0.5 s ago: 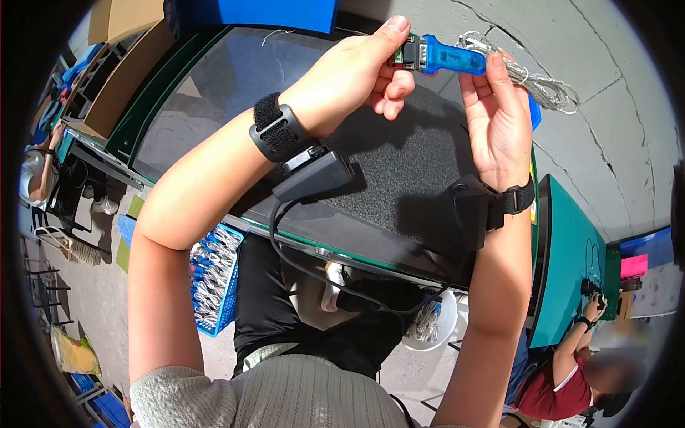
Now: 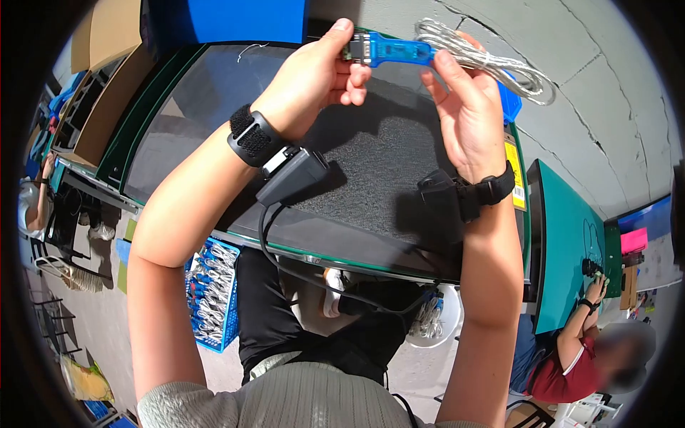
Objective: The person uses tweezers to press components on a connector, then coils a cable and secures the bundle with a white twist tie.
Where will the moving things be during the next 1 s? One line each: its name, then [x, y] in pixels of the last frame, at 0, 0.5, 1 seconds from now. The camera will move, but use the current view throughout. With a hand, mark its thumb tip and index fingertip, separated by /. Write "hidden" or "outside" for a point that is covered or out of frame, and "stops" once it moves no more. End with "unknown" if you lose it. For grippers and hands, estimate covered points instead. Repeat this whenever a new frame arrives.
blue serial adapter with green connector and coiled silver cable: [423, 53] [381, 15] [436, 23]
left hand: [350, 22]/[362, 62] [314, 4]/[325, 31] outside/[352, 18]
right hand: [449, 53]/[454, 35] [492, 48]/[493, 34] [609, 85]/[598, 87]

